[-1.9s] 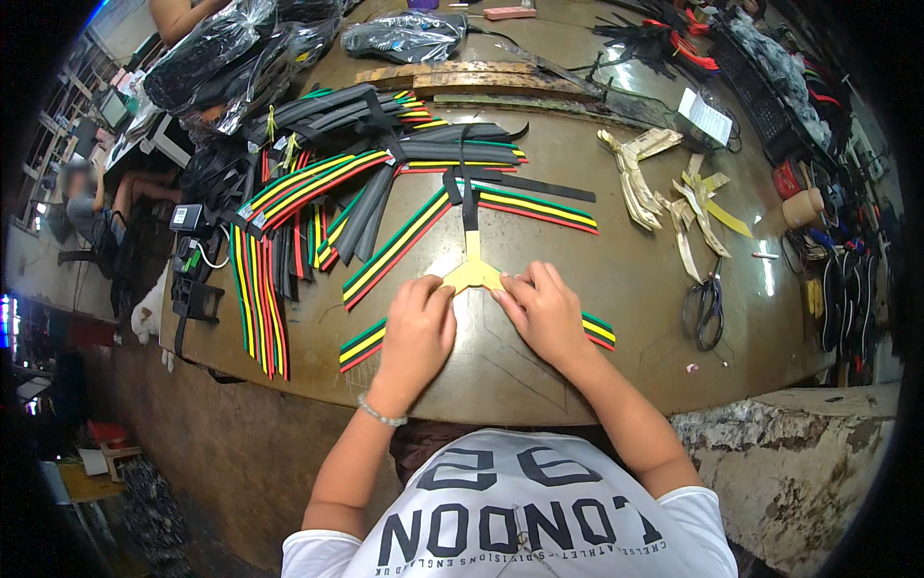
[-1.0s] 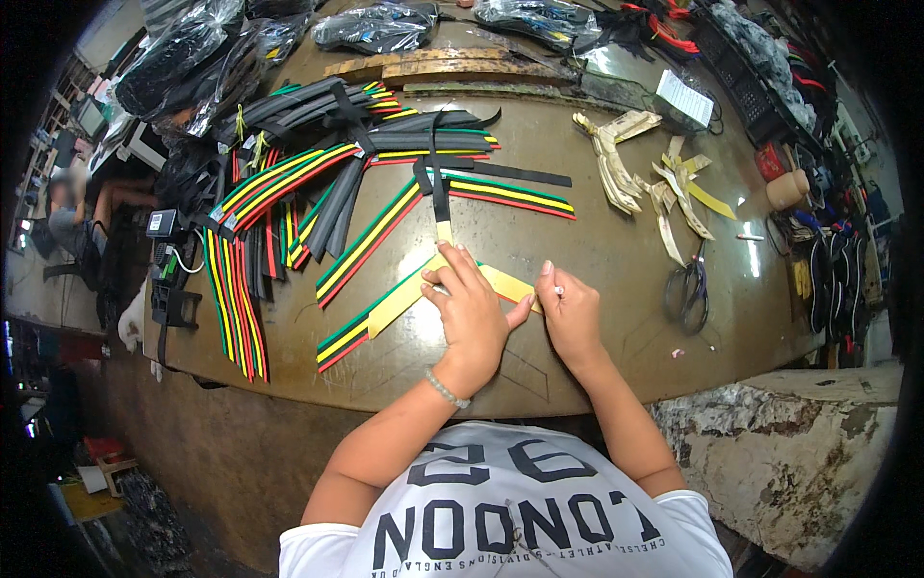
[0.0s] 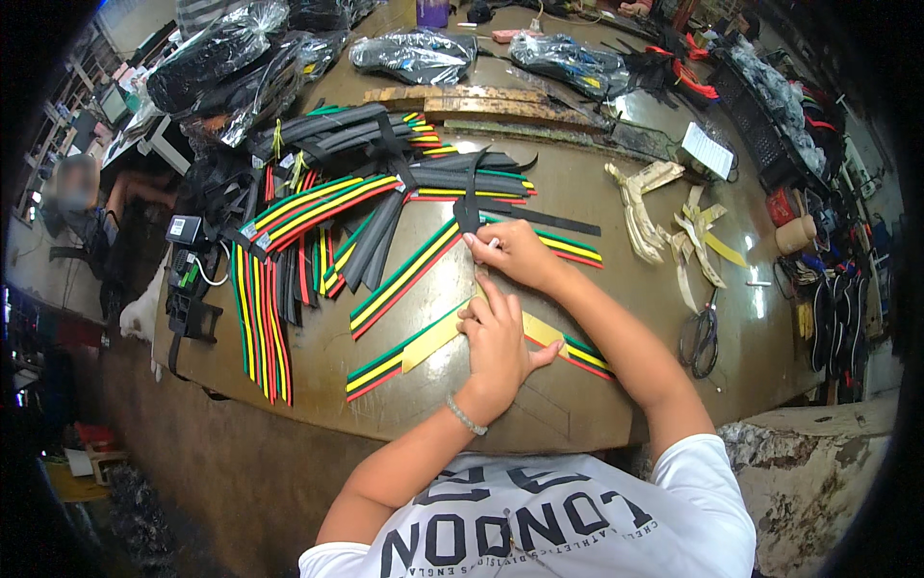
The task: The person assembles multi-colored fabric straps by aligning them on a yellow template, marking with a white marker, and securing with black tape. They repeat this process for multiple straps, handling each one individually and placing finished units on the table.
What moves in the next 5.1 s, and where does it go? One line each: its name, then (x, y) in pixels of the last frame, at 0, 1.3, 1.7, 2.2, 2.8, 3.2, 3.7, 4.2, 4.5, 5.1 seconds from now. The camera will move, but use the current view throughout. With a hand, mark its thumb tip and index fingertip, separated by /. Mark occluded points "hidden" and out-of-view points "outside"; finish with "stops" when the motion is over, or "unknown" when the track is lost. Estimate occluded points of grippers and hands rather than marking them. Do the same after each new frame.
striped Y-shaped strap with black tail: (481, 303) (485, 305) (491, 302) (490, 302) (509, 313) (250, 172) hidden hidden hidden hidden
striped Y-shaped strap with black tail: (466, 217) (466, 217) (466, 217) (466, 217) (466, 217) (466, 217) (469, 219) (480, 276) (491, 302) (491, 303)
yellow Y-shaped template: (481, 301) (484, 300) (490, 298) (487, 298) (506, 303) (593, 299) (573, 326) (478, 268) (488, 295) (489, 300)
white marker: (492, 243) (494, 254) (415, 321) (472, 311) (540, 298) (615, 327) (611, 315) (508, 245) (516, 295) (518, 239)
left hand: (551, 343)/(491, 300) (436, 344)/(435, 325) (483, 370)/(452, 334) (487, 378)/(464, 336) (471, 331)/(462, 306) (237, 209)/(239, 197) (458, 250)/(459, 228) (461, 297)/(460, 272) (462, 321)/(469, 302) (484, 313)/(486, 285)
right hand: (464, 243)/(478, 252) (471, 254)/(477, 265) (398, 319)/(414, 323) (384, 356)/(404, 351) (536, 325)/(541, 315) (601, 321)/(612, 323) (593, 334)/(598, 315) (499, 282)/(506, 270) (515, 323)/(514, 316) (506, 261)/(506, 258)

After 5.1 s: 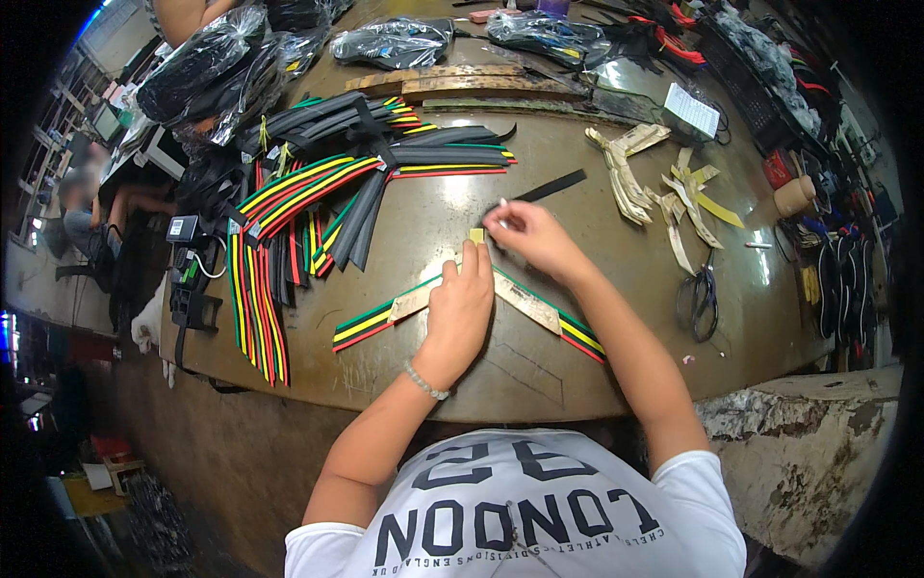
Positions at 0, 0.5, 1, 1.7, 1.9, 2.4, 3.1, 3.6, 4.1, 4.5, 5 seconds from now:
striped Y-shaped strap with black tail: (476, 272) (476, 270) (477, 272) (476, 269) (475, 268) (478, 269) (472, 275) (477, 280) (477, 273) (475, 273) (504, 262)
yellow Y-shaped template: (476, 270) (478, 268) (478, 272) (474, 267) (475, 269) (479, 270) (469, 274) (481, 273) (480, 267) (480, 267) (567, 242)
white marker: (502, 208) (480, 220) (522, 255) (578, 304) (564, 322) (485, 244) (468, 265) (417, 268) (426, 273) (435, 277) (600, 285)
left hand: (472, 283)/(472, 255) (493, 285)/(478, 248) (513, 293)/(481, 248) (538, 317)/(475, 245) (541, 319)/(475, 247) (539, 319)/(480, 259) (435, 322)/(430, 293) (475, 337)/(433, 298) (484, 350)/(459, 304) (464, 335)/(434, 296) (472, 279)/(464, 258)
right hand: (491, 230)/(492, 229) (496, 221)/(485, 217) (492, 240)/(488, 234) (566, 309)/(571, 306) (561, 325)/(563, 323) (491, 254)/(480, 237) (486, 264)/(482, 255) (419, 270)/(424, 269) (391, 311)/(403, 310) (444, 284)/(431, 272) (587, 277)/(590, 268)

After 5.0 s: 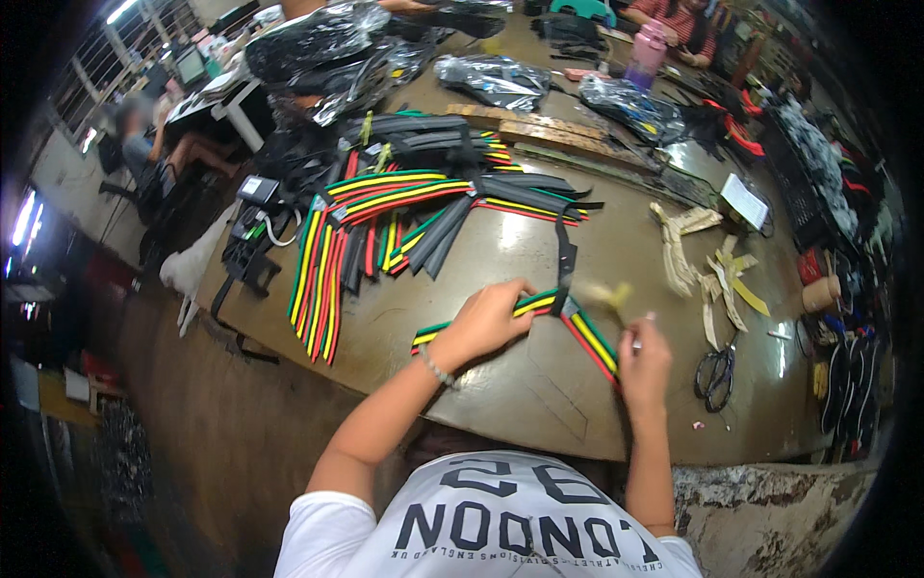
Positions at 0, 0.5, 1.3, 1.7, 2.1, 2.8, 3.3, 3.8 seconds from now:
striped Y-shaped strap with black tail: (563, 303) (298, 167) hidden hidden hidden hidden hidden hidden
yellow Y-shaped template: (616, 299) (648, 317) (616, 292) stops
white marker: (638, 341) (658, 336) (645, 328) (634, 304) (624, 282) (603, 242) (649, 237) (649, 237)
bundle of striped straps: (329, 208) (329, 208) (330, 211) (343, 202) (408, 181) (546, 273) stops
thin yellow tie string: hidden hidden hidden hidden hidden hidden (360, 385) (371, 416)
left hand: (529, 312)/(525, 293) (295, 194)/(289, 189) (342, 237)/(312, 217) (333, 227)/(312, 178) (395, 222)/(389, 144) (320, 386)/(315, 379) (362, 393)/(367, 388) (357, 403)/(360, 399)
right hand: (626, 335)/(630, 326) (641, 325)/(647, 320) (632, 313)/(636, 311) (456, 222)/(470, 171) (419, 222)/(459, 165) (611, 270)/(606, 252) (415, 446)/(405, 433) (381, 423)/(382, 421)

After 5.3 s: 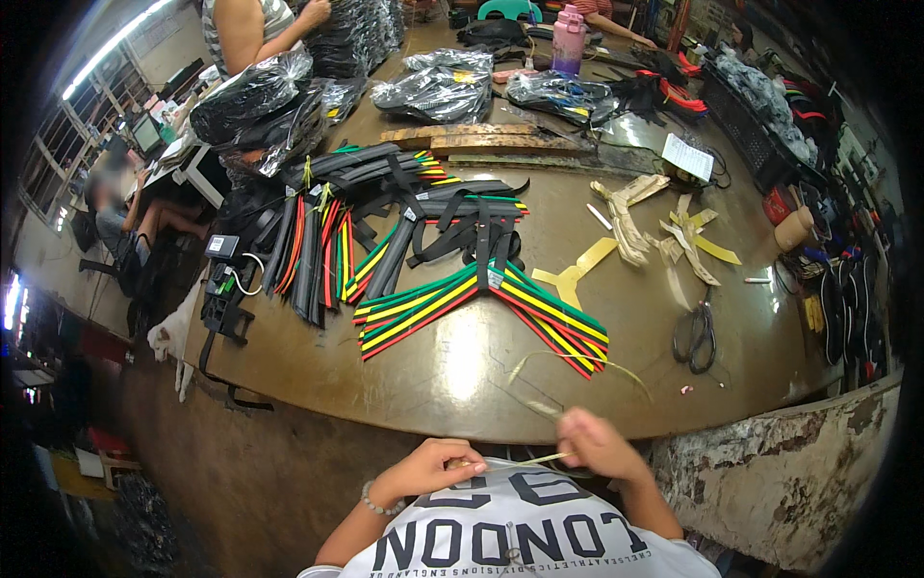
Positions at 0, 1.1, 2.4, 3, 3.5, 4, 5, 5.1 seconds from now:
bundle of striped straps: (489, 275) (489, 275) (460, 222) (408, 172) (423, 202) (471, 314) stops
thin yellow tie string: (546, 458) (586, 293) (495, 299) (489, 191) (468, 264) (505, 306) (495, 299) (496, 296)
left hand: (480, 467)/(481, 466) (459, 344)/(458, 376) (490, 238)/(490, 215) (474, 110)/(422, 144) (488, 208)/(459, 194) (486, 299)/(482, 296) (491, 309)/(490, 298) (490, 313)/(493, 298)
right hand: (567, 422)/(564, 436) (687, 250)/(680, 242) (518, 325)/(511, 313) (526, 293)/(515, 272) (504, 282)/(497, 279) (513, 304)/(512, 306) (497, 286)/(494, 295) (494, 286)/(495, 295)

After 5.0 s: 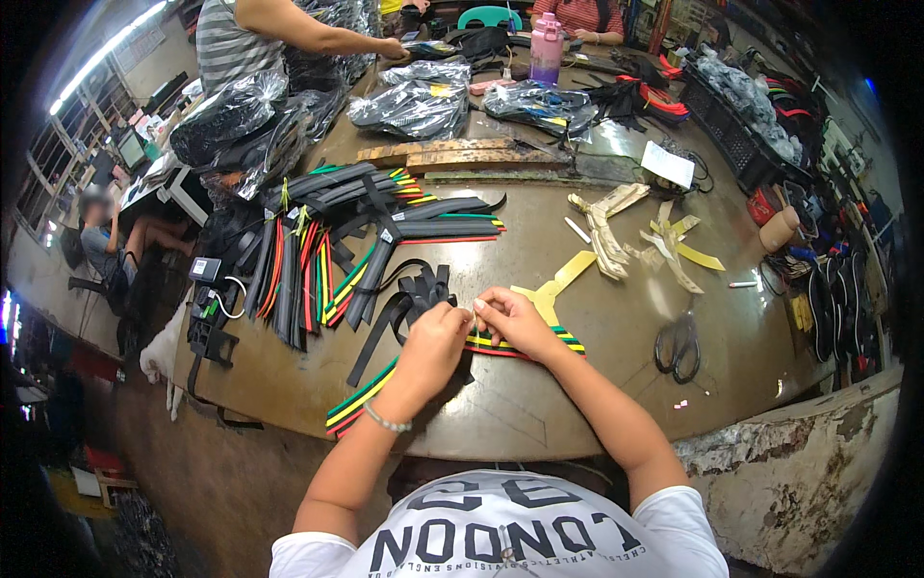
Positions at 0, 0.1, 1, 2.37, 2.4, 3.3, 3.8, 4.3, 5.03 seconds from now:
yellow Y-shaped template: (544, 298) (544, 298) (544, 298) (544, 298) (544, 298) (544, 298) (544, 298) (544, 298) (550, 317)
bundle of striped straps: (450, 332) (451, 334) (447, 333) (448, 333) (447, 332) (443, 332) (440, 333) (439, 332) (254, 147)
thin yellow tie string: (474, 318) (474, 315) (475, 329) (458, 338) (458, 336) (465, 332) (462, 333) (458, 335) (277, 137)
left hand: (469, 329)/(468, 317) (469, 332)/(471, 318) (454, 352)/(449, 344) (453, 332)/(451, 330) (453, 333)/(453, 331) (457, 347)/(452, 337) (442, 350)/(438, 346) (440, 358)/(408, 327) (267, 163)/(239, 158)
right hand: (474, 305)/(473, 313) (472, 305)/(474, 313) (502, 302)/(505, 307) (467, 324)/(469, 317) (466, 329)/(468, 321) (478, 335)/(479, 329) (485, 331)/(486, 325) (549, 296)/(532, 276) (557, 307)/(550, 291)

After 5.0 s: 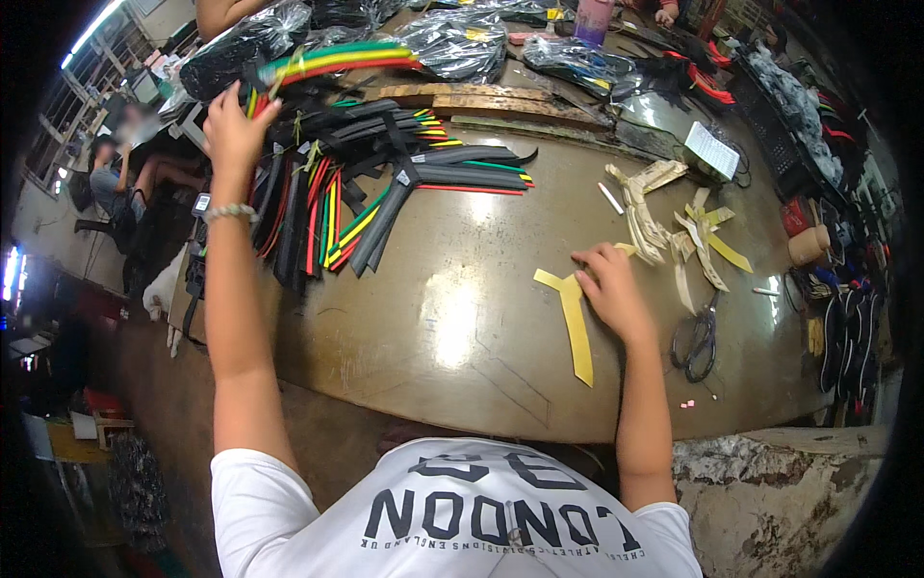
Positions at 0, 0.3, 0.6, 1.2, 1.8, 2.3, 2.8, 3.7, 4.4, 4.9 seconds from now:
yellow Y-shaped template: (570, 288) (569, 287) (510, 290) (701, 216) (700, 225) (700, 225) (700, 225) (700, 225) hidden hidden
white marker: (611, 198) (611, 198) (611, 198) (611, 198) (611, 198) (611, 198) (609, 201) (606, 206) (520, 314) (531, 466)
bundle of striped straps: (266, 78) (295, 118) stops
thin yellow tie string: (293, 68) (308, 113) stops
stack of beige Y-shaped templates: (635, 189) (635, 189) (635, 189) (635, 189) (621, 153) (549, 206) (539, 222) (567, 138) (674, 225) (674, 225)
single beige Y-shaped template: hidden hidden hidden hidden hidden hidden hidden (520, 292) (524, 290) (496, 436)
black-backed Y-shaped strap: (406, 175) (406, 175) (406, 175) (406, 175) (406, 175) (406, 175) (406, 175) (406, 175) (412, 196) (447, 150)
left hand: (278, 94)/(248, 89) (415, 200)/(382, 179) (412, 218)/(395, 196) (393, 233)/(375, 211) (466, 214)/(468, 192) (531, 235)/(536, 225) (503, 226)/(518, 233) (547, 144)/(564, 156) (400, 218)/(388, 196) (423, 162)/(423, 143)
right hand: (578, 277)/(573, 259) (590, 281)/(577, 258) (543, 290)/(543, 278) (679, 220)/(684, 228) (607, 183)/(602, 184) (560, 224)/(553, 219) (538, 253)/(542, 244) (603, 217)/(609, 212) (509, 330)/(537, 314) (525, 456)/(531, 442)

